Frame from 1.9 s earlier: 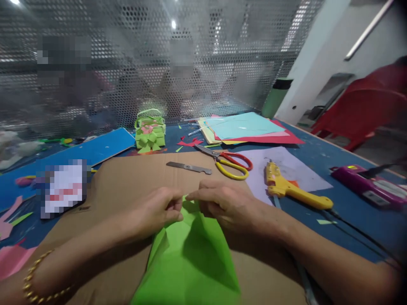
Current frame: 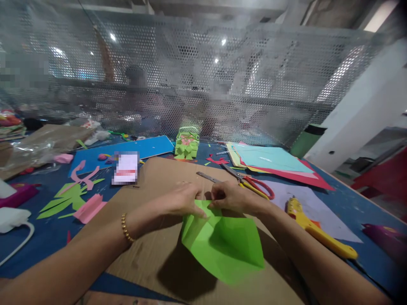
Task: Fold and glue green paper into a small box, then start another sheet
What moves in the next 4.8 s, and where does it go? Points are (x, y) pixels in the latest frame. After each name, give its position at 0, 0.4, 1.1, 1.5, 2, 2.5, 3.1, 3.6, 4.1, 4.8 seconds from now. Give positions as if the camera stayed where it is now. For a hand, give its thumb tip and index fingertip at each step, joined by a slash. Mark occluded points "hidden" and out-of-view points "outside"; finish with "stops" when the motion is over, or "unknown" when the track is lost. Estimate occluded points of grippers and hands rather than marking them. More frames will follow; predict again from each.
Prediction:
folded green paper sheet: (221, 241) (223, 248) (220, 268) (218, 269) (223, 265) (219, 266) (221, 265) (218, 263) (218, 260) (221, 261)
left hand: (206, 217)/(197, 203) (206, 218)/(196, 206) (206, 219)/(205, 217) (205, 220)/(203, 218) (209, 220)/(207, 210) (207, 215)/(209, 205) (208, 222)/(209, 201) (216, 221)/(200, 185) (211, 225)/(210, 219) (203, 221)/(213, 214)

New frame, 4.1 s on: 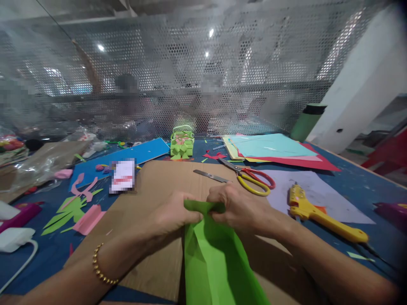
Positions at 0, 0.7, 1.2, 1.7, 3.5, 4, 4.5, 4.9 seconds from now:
folded green paper sheet: (216, 258) (220, 258) (222, 261) (224, 264) (230, 274) (221, 276) (202, 272) (203, 268)
left hand: (207, 223)/(206, 217) (200, 219)/(209, 212) (199, 224)/(211, 213) (200, 227)/(212, 208) (195, 227)/(223, 211) (195, 228)/(222, 210) (200, 234)/(208, 230) (204, 232)/(205, 232)
right hand: (217, 215)/(219, 218) (211, 207)/(206, 211) (216, 209)/(204, 213) (216, 211)/(202, 216) (213, 224)/(204, 224) (211, 229)/(196, 216) (214, 226)/(210, 227) (213, 221)/(213, 223)

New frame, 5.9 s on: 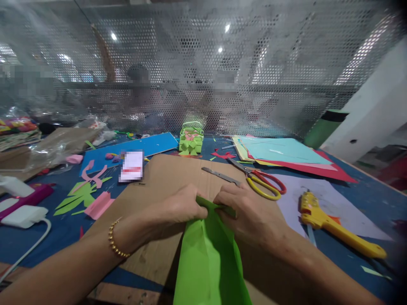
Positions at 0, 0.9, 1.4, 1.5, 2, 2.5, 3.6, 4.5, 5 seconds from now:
folded green paper sheet: (210, 261) (212, 257) (209, 255) (211, 256) (211, 257) (215, 258) (211, 266) (216, 253) (213, 260)
left hand: (205, 221)/(211, 221) (213, 217)/(214, 215) (219, 215)/(217, 219) (218, 215)/(214, 212) (218, 216)/(214, 215) (208, 224)/(219, 209) (215, 232)/(210, 230) (206, 210)/(197, 207) (197, 213)/(193, 215)
right hand: (224, 209)/(220, 215) (211, 210)/(214, 215) (220, 209)/(219, 214) (221, 209)/(221, 218) (222, 212)/(224, 216) (220, 210)/(223, 214) (212, 212)/(220, 222) (228, 214)/(217, 205) (225, 215)/(215, 219)

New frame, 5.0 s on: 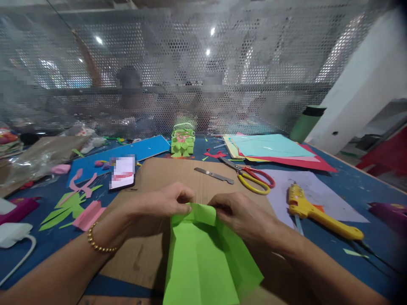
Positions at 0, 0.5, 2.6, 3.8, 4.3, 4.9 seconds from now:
folded green paper sheet: (207, 258) (206, 257) (217, 266) (210, 255) (205, 253) (203, 255)
left hand: (190, 213)/(186, 216) (189, 212)/(194, 220) (196, 224)/(200, 234) (203, 218)/(205, 200) (191, 208)/(200, 213) (194, 210)/(202, 217)
right hand: (217, 212)/(208, 218) (223, 211)/(209, 218) (222, 219)/(227, 228) (225, 210)/(223, 217) (224, 209)/(222, 215) (224, 211)/(223, 219)

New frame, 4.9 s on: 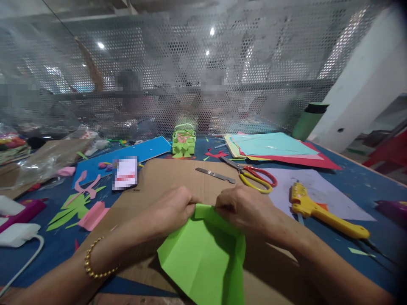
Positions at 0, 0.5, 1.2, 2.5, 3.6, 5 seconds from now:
folded green paper sheet: (205, 254) (208, 259) (208, 259) (208, 264) (213, 265) (217, 249)
left hand: (196, 209)/(203, 217) (204, 215)/(209, 220) (207, 214)/(213, 215) (203, 212)/(194, 225) (201, 215)/(191, 225) (200, 210)/(192, 220)
right hand: (225, 210)/(225, 218) (225, 212)/(226, 221) (226, 214)/(226, 224) (227, 215)/(226, 224) (210, 204)/(219, 218) (227, 207)/(218, 212)

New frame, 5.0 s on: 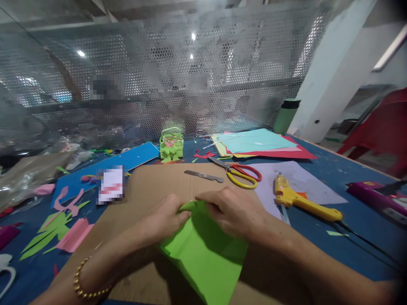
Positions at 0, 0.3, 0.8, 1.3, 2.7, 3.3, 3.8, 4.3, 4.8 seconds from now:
folded green paper sheet: (207, 250) (209, 257) (214, 271) (218, 269) (217, 273) (220, 277) (223, 277) (230, 284) (232, 282)
left hand: (189, 213)/(181, 224) (188, 220)/(183, 224) (190, 231)/(188, 230) (196, 221)/(182, 235) (189, 229)/(188, 233) (189, 230)/(187, 236) (194, 226)/(188, 237) (195, 236)/(188, 247) (186, 250)/(189, 247)
right hand: (214, 206)/(205, 212) (207, 207)/(205, 216) (204, 217)/(203, 225) (211, 213)/(207, 219) (205, 217)/(202, 224) (210, 220)/(209, 225) (211, 218)/(208, 228) (214, 226)/(211, 235) (213, 223)/(211, 235)

